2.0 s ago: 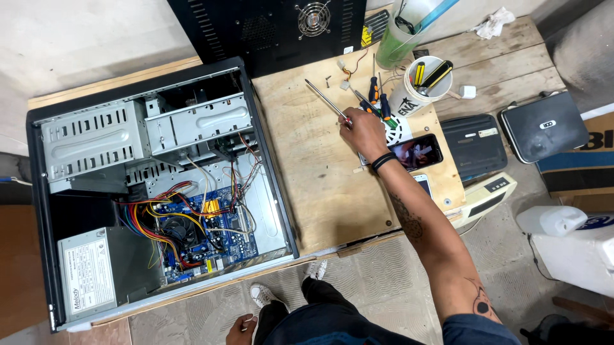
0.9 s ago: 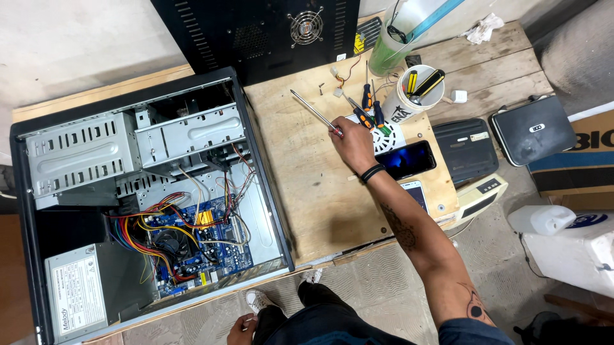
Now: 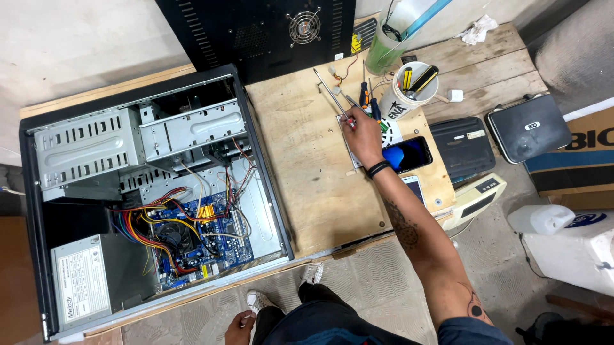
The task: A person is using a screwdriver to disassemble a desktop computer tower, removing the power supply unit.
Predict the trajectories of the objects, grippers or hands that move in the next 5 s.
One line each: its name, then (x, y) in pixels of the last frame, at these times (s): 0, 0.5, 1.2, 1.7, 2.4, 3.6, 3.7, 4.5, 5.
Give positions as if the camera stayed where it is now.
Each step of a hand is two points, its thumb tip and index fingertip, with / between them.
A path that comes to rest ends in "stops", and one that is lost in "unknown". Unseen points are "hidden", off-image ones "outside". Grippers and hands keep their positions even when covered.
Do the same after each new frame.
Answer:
red-handled screwdriver: (338, 103) (320, 118) (324, 113) (333, 110) (350, 146) (323, 245) (324, 243) (305, 244) (305, 246)
open desktop computer tower: (156, 198) (156, 198) (156, 198) (156, 198) (156, 198) (156, 198) (162, 205) (163, 212) (168, 209)
left hand: (256, 309)/(252, 311) (258, 310)/(254, 313) (259, 314)/(256, 311) (258, 315)/(256, 312) (242, 318)/(242, 315) (80, 340)/(61, 318) (68, 335)/(48, 306) (50, 324)/(44, 286) (65, 317)/(58, 283)
right hand: (345, 123)/(344, 121) (336, 130)/(333, 128) (335, 129)/(336, 125) (339, 127)/(343, 125) (347, 166)/(348, 160) (315, 263)/(318, 244) (318, 259)/(321, 240) (299, 265)/(302, 246) (299, 270)/(303, 248)

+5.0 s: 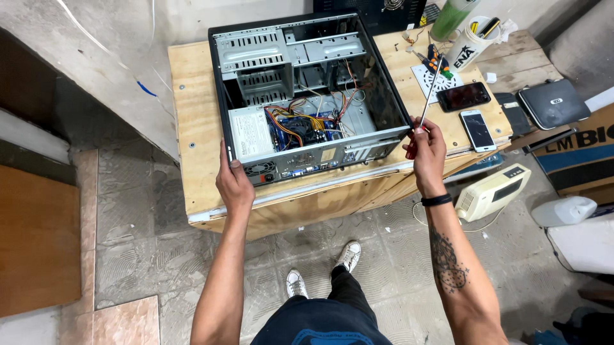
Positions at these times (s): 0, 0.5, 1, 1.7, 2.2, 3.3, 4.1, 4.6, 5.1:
red-handled screwdriver: (424, 110) (416, 117) (386, 128) (380, 51) (362, 28) (388, 135) hidden hidden hidden
open desktop computer tower: (307, 96) (299, 91) (277, 103) (271, 112) (270, 120) (287, 134) (300, 131) stops
left hand: (232, 162)/(224, 140) (207, 157)/(206, 137) (168, 147)/(177, 134) (262, 177)/(219, 170) (258, 169)/(210, 169) (213, 142)/(196, 116) (217, 135)/(201, 109) (181, 120)/(194, 125) (193, 109)/(201, 107)
right hand: (419, 130)/(418, 118) (413, 133)/(410, 123) (387, 151)/(385, 140) (381, 68)/(380, 65) (369, 45)/(364, 46) (390, 139)/(396, 141) (377, 95)/(370, 86) (371, 98)/(372, 89) (317, 77)/(312, 70)

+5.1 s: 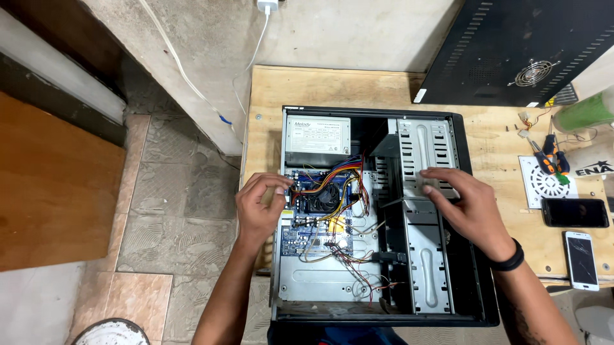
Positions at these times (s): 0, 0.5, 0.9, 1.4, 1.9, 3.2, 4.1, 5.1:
multicolored power cable bundle with wide connector: (332, 176) (342, 164) (345, 163) (344, 165) (345, 163) (350, 168) (348, 164) (345, 165)
left hand: (278, 185)/(287, 185) (321, 158)/(317, 160) (327, 165)/(324, 162) (324, 164)/(323, 160) stops
right hand: (429, 188)/(425, 175) (311, 198)/(312, 191) (302, 190)/(305, 181) (296, 191)/(299, 188) (296, 189)/(300, 184) (312, 195)/(317, 185) (308, 195)/(313, 188) (300, 186)/(305, 184)

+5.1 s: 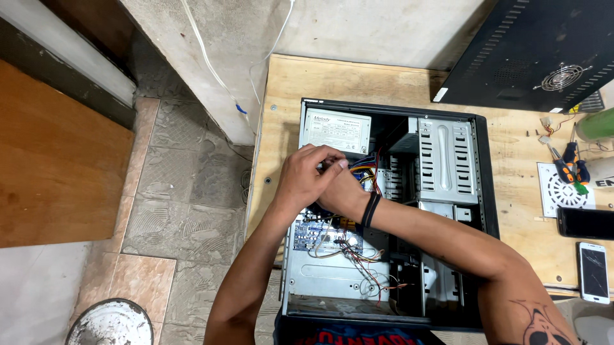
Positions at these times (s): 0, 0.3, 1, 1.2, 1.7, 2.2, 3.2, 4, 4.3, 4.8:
multicolored power cable bundle with wide connector: (360, 165) (359, 167) (362, 168) (362, 168) (361, 168) (363, 167) (369, 160) hidden hidden (366, 154)
left hand: (344, 161)/(342, 156) (344, 162)/(342, 157) (345, 162)/(343, 159) (346, 163)/(343, 160) (345, 161)/(344, 157) (344, 161)/(344, 157) (291, 184)/(292, 180) (295, 193)/(296, 188) stops
right hand: (314, 184)/(318, 182) (315, 185)/(323, 184) (311, 190)/(323, 192) (311, 189)/(323, 191) (310, 189)/(323, 188) (311, 192)/(324, 190) (309, 171)/(314, 177) (304, 174)/(321, 181) (303, 176)/(317, 182) (314, 177)/(316, 174)

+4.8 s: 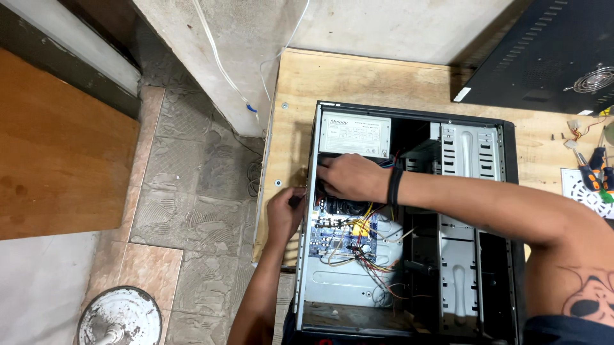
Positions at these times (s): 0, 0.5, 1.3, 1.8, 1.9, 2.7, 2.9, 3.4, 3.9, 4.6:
multicolored power cable bundle with wide connector: (384, 161) (382, 167) (381, 172) (390, 166) (390, 167) (383, 175) (382, 170) (426, 167) (403, 198) (396, 178)
left hand: (309, 197)/(307, 193) (307, 193)/(305, 191) (305, 194)/(305, 191) (307, 193)/(306, 190) (307, 194)/(306, 189) (305, 193)/(305, 191) (304, 192)/(306, 188) (304, 192)/(307, 186) (285, 195)/(286, 189) (288, 221)/(289, 213)
right hand: (328, 184)/(330, 181) (325, 200)/(339, 193) (327, 192)/(333, 189) (320, 198)/(328, 208) (318, 196)/(329, 206) (324, 196)/(339, 211) (333, 199)/(347, 198) (446, 162)/(444, 163) (421, 225)/(421, 227) (369, 239)/(364, 234)

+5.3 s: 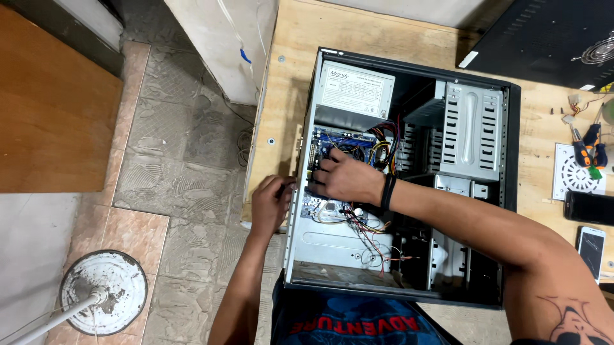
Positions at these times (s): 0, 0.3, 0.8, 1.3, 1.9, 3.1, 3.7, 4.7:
yellow and black power cable: (375, 153) (372, 148) (377, 141) (389, 158) (389, 165) stops
right hand: (318, 184)/(320, 184) (317, 185)/(320, 187) (324, 181)/(329, 181) (377, 227)/(385, 209) (389, 215)/(390, 213) (366, 216)/(372, 213) (378, 220)/(371, 215) (358, 222)/(363, 214)

